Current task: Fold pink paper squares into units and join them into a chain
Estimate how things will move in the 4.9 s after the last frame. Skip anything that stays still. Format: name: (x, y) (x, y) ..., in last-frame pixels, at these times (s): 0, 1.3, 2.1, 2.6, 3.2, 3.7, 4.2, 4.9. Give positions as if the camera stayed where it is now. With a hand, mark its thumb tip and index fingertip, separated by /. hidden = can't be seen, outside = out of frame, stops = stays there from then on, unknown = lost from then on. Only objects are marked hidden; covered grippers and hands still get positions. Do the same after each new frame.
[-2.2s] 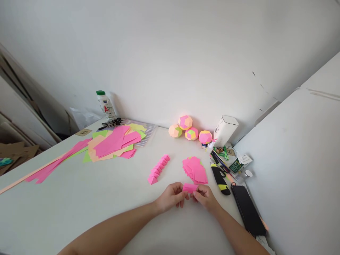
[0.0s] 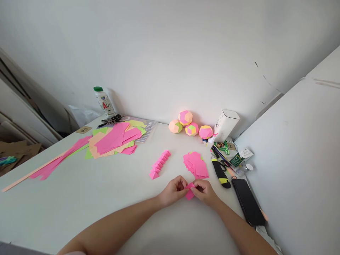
left hand: (190, 189)/(184, 187) (188, 187)/(193, 185) (189, 187)/(193, 190) (190, 188)/(192, 187) (191, 187)/(189, 184) (192, 188)/(190, 190) (191, 186)/(187, 190) (183, 182)/(181, 184)
right hand: (191, 188)/(194, 194) (192, 185)/(192, 184) (192, 186)/(192, 188) (194, 184)/(192, 183) (191, 187)/(188, 185) stops

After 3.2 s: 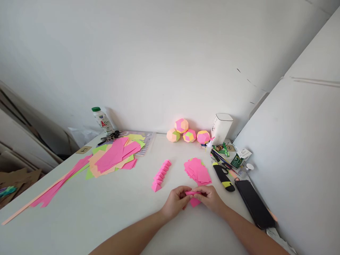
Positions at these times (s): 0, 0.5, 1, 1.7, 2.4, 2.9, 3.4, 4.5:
left hand: (194, 195)/(192, 192) (195, 195)/(193, 197) (194, 193)/(190, 198) (186, 190)/(184, 192) (192, 198)/(189, 201) (191, 196)/(189, 198) (188, 191)/(185, 194) (187, 190)/(184, 191)
right hand: (194, 194)/(191, 193) (194, 194)/(192, 196) (194, 194)/(193, 196) (195, 193)/(193, 194) (197, 197)/(197, 200) (195, 195)/(195, 198) (197, 193)/(201, 196) (194, 195)/(193, 187)

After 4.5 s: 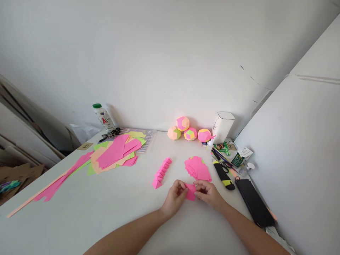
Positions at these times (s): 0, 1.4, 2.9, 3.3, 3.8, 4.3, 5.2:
left hand: (188, 188)/(185, 189) (191, 192)/(192, 186) (193, 192)/(194, 200) (193, 192)/(197, 193) stops
right hand: (194, 193)/(193, 185) (195, 193)/(198, 197) (195, 191)/(193, 187) (195, 192)/(193, 191) (195, 191)/(195, 192) (196, 190)/(197, 191) (197, 189)/(199, 192)

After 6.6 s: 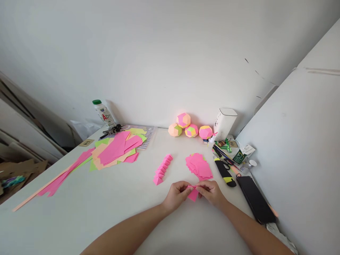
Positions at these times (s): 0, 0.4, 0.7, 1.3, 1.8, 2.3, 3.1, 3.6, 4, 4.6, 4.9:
small folded pink paper square: (193, 193) (193, 194) (193, 194) (193, 196) (194, 196) (192, 196) (194, 194) (191, 191) (193, 189) (193, 187) (197, 181)
left hand: (193, 187)/(192, 192) (192, 187)/(191, 193) (193, 187)/(191, 193) (192, 190)/(188, 193) (193, 190)/(191, 193) (191, 192)/(190, 194) (191, 190)/(188, 192) (188, 181)/(188, 188) (192, 187)/(192, 182) (193, 188)/(191, 179) (192, 184)/(188, 187)
right hand: (197, 188)/(194, 189) (196, 188)/(194, 189) (196, 188)/(194, 190) (195, 189)/(194, 193) (196, 190)/(196, 193) (196, 190)/(197, 194) (202, 183)/(203, 187) (196, 186)/(198, 191) (196, 187)/(201, 193) (196, 188)/(197, 191) (199, 183)/(200, 184)

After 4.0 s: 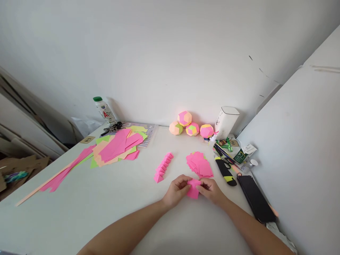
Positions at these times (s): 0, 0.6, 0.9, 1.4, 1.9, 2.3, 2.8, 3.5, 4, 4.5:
small folded pink paper square: (193, 188) (194, 185) (198, 180) (193, 184) stops
left hand: (192, 185)/(193, 181) (193, 186)/(191, 178) (193, 183)/(189, 186) (191, 181)/(191, 189) (190, 181)/(191, 188) (191, 181)/(193, 187) (192, 183)/(195, 185) (195, 186)/(198, 185) (195, 186)/(197, 187) (195, 186)/(196, 188)
right hand: (197, 186)/(201, 191) (197, 186)/(198, 190) (200, 181)/(200, 183) (197, 190)/(192, 188) (196, 190)/(194, 189) (196, 189)/(192, 191) (196, 185)/(194, 189) stops

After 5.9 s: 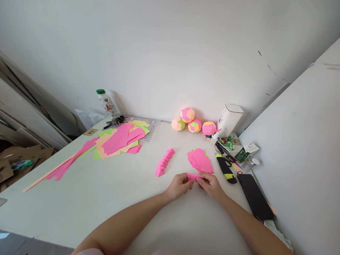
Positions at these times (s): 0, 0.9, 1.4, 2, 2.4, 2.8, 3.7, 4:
left hand: (196, 180)/(193, 185) (195, 183)/(194, 186) (196, 185)/(196, 187) (196, 182)/(193, 185) (195, 180)/(191, 183) (194, 178)/(190, 182) (192, 175)/(189, 182) (191, 174)/(189, 183)
right hand: (197, 179)/(197, 184) (196, 182)/(198, 185) (200, 184)/(201, 184) (201, 183)/(201, 183) (201, 181)/(201, 183) (202, 180)/(203, 183) (201, 181)/(201, 170) (202, 181)/(196, 174)

